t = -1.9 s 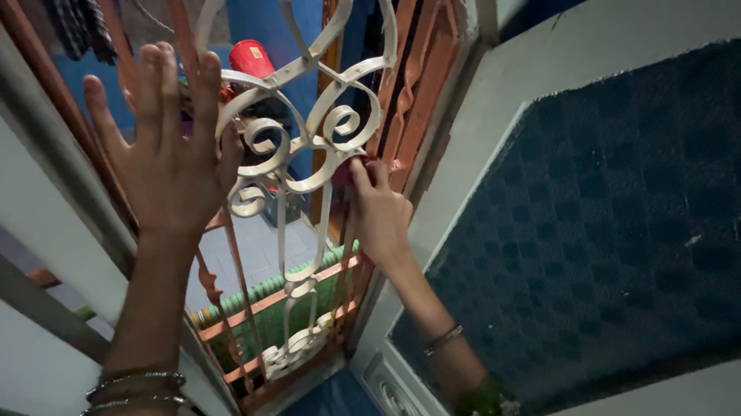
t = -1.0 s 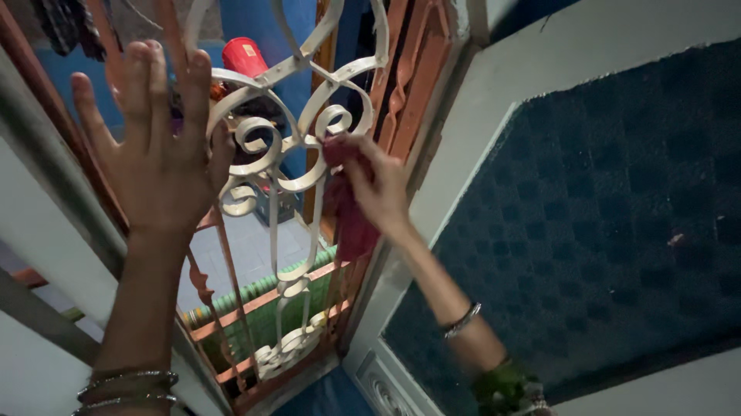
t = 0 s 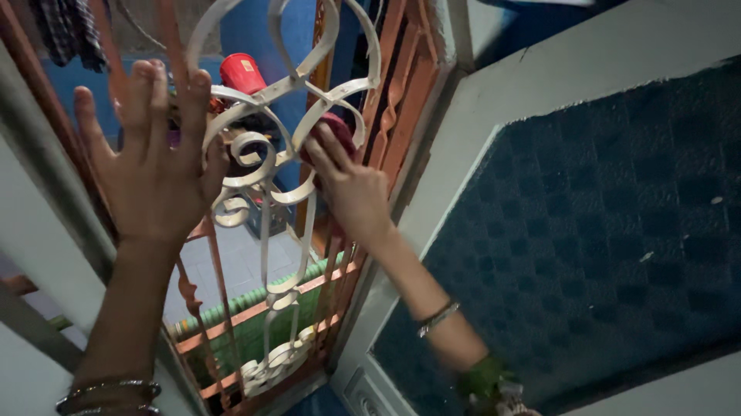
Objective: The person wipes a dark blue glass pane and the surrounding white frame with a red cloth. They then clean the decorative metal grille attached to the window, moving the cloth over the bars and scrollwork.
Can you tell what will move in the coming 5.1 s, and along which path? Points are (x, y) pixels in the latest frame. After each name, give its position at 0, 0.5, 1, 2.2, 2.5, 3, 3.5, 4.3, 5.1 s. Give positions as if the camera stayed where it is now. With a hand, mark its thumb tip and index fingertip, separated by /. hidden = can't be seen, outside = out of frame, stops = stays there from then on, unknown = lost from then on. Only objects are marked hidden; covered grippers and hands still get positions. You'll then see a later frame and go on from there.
dark red cloth: (329, 156) (334, 167) (372, 203) (364, 211) (363, 177) (361, 167) (323, 231) (352, 174) (345, 134)
right hand: (319, 171)/(312, 136) (332, 180)/(313, 145) (399, 160)/(395, 148) (378, 194)/(369, 171) (376, 175)/(364, 145) (366, 174)/(358, 136) (333, 186)/(336, 153) (342, 126)/(346, 87) (335, 113)/(348, 61)

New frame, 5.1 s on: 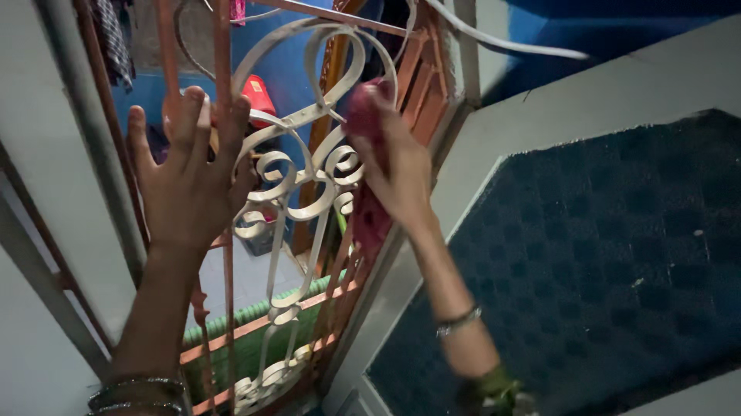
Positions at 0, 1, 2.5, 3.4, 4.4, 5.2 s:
dark red cloth: (367, 162) (239, 137) (300, 198) (267, 179) (284, 116) (270, 127)
left hand: (247, 150)/(235, 101) (254, 157)/(237, 100) (241, 151)/(218, 93) (236, 146)/(196, 89) (246, 159)/(190, 92) (242, 154)/(184, 92)
right hand: (360, 143)/(376, 100) (305, 60)/(301, 58) (299, 170)/(274, 106) (251, 147)/(238, 94) (293, 117)/(247, 43) (267, 87)/(234, 33)

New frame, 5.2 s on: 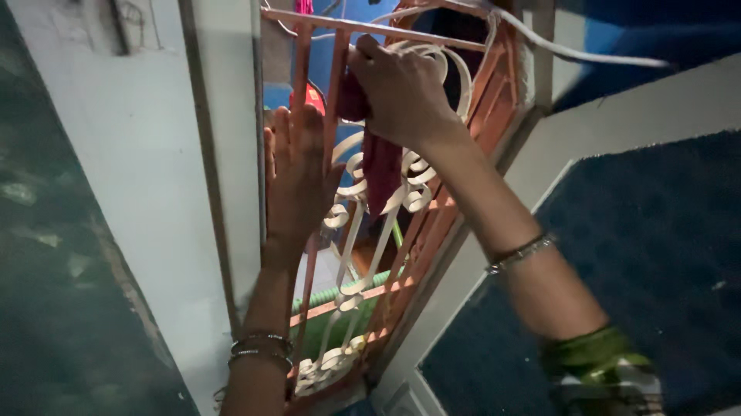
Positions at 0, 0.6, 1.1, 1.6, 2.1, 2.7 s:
dark red cloth: (373, 139) (403, 129) (388, 133) (375, 139) (382, 142) (375, 151)
right hand: (374, 106)/(357, 62) (403, 102)/(384, 34) (386, 98)/(361, 48) (377, 110)/(358, 62) (387, 119)/(370, 69) (384, 111)/(357, 72)

